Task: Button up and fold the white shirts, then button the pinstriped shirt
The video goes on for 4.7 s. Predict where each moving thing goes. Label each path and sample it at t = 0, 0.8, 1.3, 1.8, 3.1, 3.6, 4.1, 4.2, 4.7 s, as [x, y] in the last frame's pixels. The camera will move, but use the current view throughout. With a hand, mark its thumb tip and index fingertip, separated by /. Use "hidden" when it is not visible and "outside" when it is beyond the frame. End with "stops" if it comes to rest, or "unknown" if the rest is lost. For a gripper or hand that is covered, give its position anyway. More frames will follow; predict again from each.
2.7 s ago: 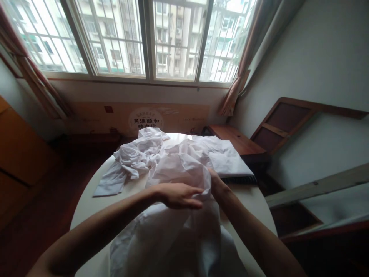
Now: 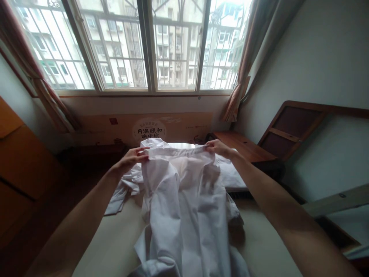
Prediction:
white button-up shirt: [186, 212] [181, 203] [173, 207] [171, 212] [168, 230] [173, 222] [176, 216] [175, 218] [178, 216]
left hand: [149, 154]/[147, 146] [146, 134]/[144, 129] [158, 150]/[156, 148] [136, 196]/[143, 193] [110, 215]/[101, 218] outside/[211, 271] [143, 199]/[138, 196] [139, 212]/[132, 212] [94, 146]/[88, 148]
right hand: [207, 145]/[207, 146] [208, 135]/[207, 132] [190, 170]/[188, 162] [185, 261]/[175, 227] outside [195, 212]/[190, 208] [202, 210]/[201, 209] [192, 205]/[192, 198] [194, 215]/[190, 210]

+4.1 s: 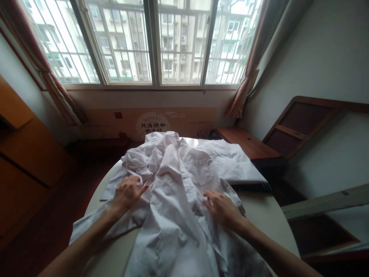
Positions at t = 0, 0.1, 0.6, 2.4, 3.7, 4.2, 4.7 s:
white button-up shirt: [179, 204] [178, 205] [181, 203] [185, 200] [188, 205] [185, 199] [184, 196]
left hand: [149, 188]/[143, 185] [145, 199]/[138, 199] [104, 137]/[98, 139] [185, 222]/[196, 198] [188, 174]/[187, 167] [190, 170]/[188, 168] [162, 149]/[164, 150]
right hand: [204, 199]/[203, 198] [194, 194]/[195, 189] [196, 203]/[192, 199] [208, 123]/[209, 123] [269, 134]/[260, 126] [204, 148]/[205, 145] unknown

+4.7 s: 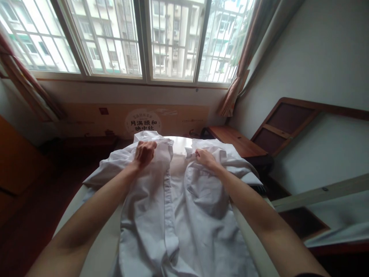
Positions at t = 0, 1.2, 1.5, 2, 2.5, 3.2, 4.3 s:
white button-up shirt: [178, 204] [179, 204] [179, 201] [180, 201] [180, 200] stops
left hand: [153, 150]/[155, 151] [163, 154]/[165, 150] [164, 146]/[164, 150] [167, 156]/[170, 143] [169, 156]/[169, 156] [170, 150]/[170, 152] [174, 153]/[175, 154]

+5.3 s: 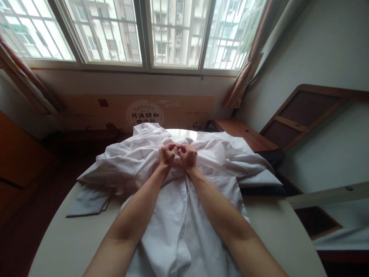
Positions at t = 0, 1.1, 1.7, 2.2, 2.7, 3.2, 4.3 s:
white button-up shirt: [184, 200] [184, 197] [184, 200] [183, 210] stops
left hand: [178, 147]/[179, 147] [175, 147]/[178, 147] [177, 160]/[177, 152] [176, 172]/[177, 168] [180, 176]/[177, 167] [180, 167]/[178, 168] [180, 166]/[179, 167]
right hand: [178, 148]/[177, 148] [179, 146]/[178, 148] [180, 155]/[178, 148] [180, 163]/[181, 163] [191, 165]/[190, 165] [188, 166]/[188, 165] [185, 168]/[183, 167]

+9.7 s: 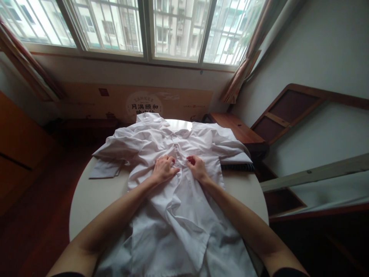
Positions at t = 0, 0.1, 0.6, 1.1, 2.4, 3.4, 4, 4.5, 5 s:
left hand: [179, 170]/[175, 164] [179, 169]/[176, 163] [178, 164]/[176, 166] [177, 164]/[176, 165] [177, 162]/[177, 164] [177, 162]/[176, 164] [177, 161]/[176, 164] [176, 159]/[175, 165] [174, 160]/[176, 163]
right hand: [187, 162]/[186, 159] [186, 161]/[187, 160] [180, 164]/[182, 165] [181, 163]/[179, 164] [178, 165]/[178, 163] [181, 163]/[180, 159] [183, 162]/[179, 160] [177, 162]/[178, 160] [177, 162]/[179, 162]

